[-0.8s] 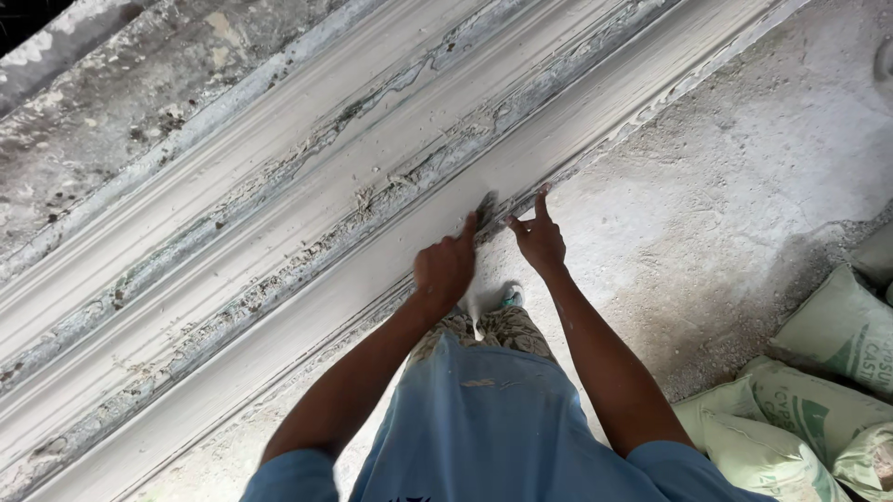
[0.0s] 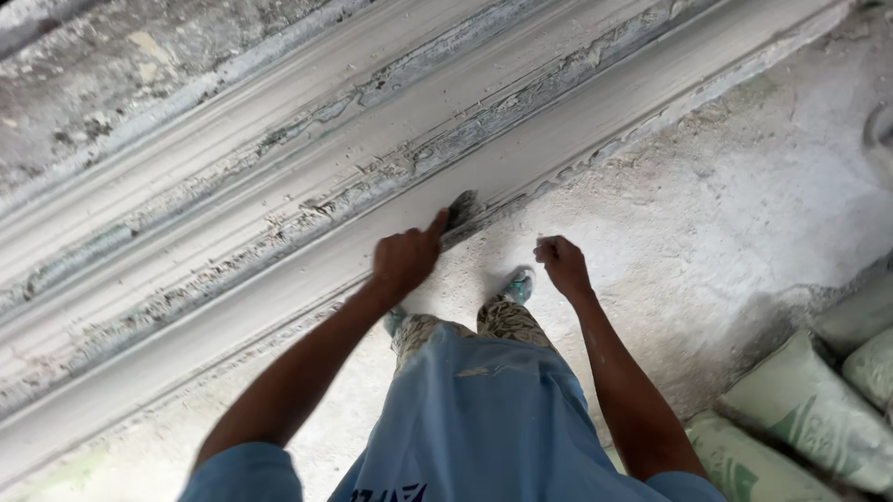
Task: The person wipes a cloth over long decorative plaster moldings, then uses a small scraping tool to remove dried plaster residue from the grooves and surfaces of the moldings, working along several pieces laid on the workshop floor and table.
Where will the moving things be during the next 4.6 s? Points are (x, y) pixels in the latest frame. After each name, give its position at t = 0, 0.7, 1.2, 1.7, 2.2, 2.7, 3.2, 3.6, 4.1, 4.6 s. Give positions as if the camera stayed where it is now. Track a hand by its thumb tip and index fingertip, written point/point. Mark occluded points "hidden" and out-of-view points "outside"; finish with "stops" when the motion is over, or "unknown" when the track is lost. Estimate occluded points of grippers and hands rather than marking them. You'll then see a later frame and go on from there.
small metal scraper: (459, 212) (450, 215) (481, 198) (523, 173) (556, 155) (595, 140) (621, 127) (598, 141) (605, 129) (630, 112)
left hand: (437, 242)/(443, 206) (437, 244)/(437, 210) (465, 229)/(466, 198) (500, 211)/(501, 174) (538, 190)/(537, 152) (569, 171)/(577, 131) (590, 165)/(600, 125) (581, 174)/(584, 138) (586, 156)/(595, 121) (618, 143)/(619, 108)
right hand: (535, 235)/(535, 243) (571, 165)/(608, 127) (572, 163)/(599, 133) (573, 167)/(596, 134) (580, 171)/(590, 137) (587, 170)/(586, 145) (654, 154)/(653, 139) (682, 145)/(679, 132) (764, 81)/(773, 63) (796, 46)/(824, 20)

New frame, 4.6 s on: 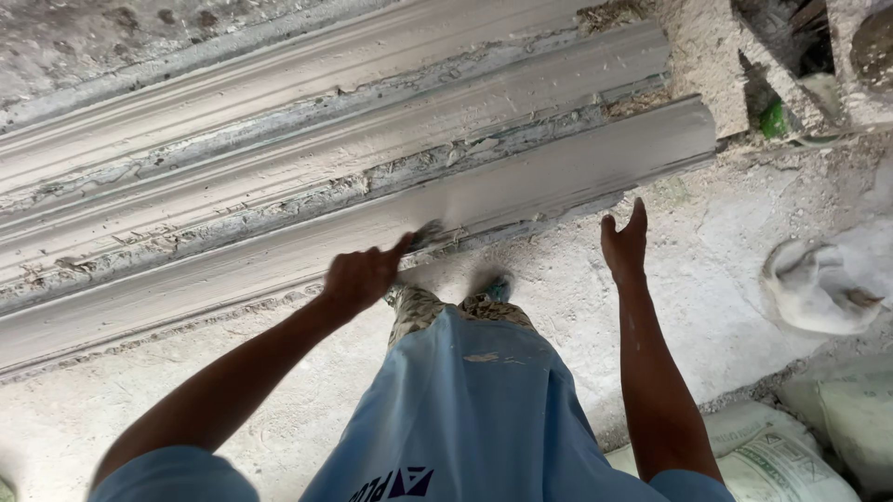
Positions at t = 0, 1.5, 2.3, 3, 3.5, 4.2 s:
small metal scraper: (424, 234) (546, 198) (593, 193) (615, 178) (656, 164) (686, 154)
left hand: (404, 262)/(413, 228) (512, 233)/(524, 195) (549, 223)/(570, 188) (580, 208)/(595, 173) (617, 192)/(636, 157) (650, 183)/(663, 150)
right hand: (604, 207)/(643, 186) (576, 202)/(620, 181) (585, 212)/(619, 194) (654, 219)/(655, 203) (686, 192)/(693, 173) (675, 203)/(673, 187)

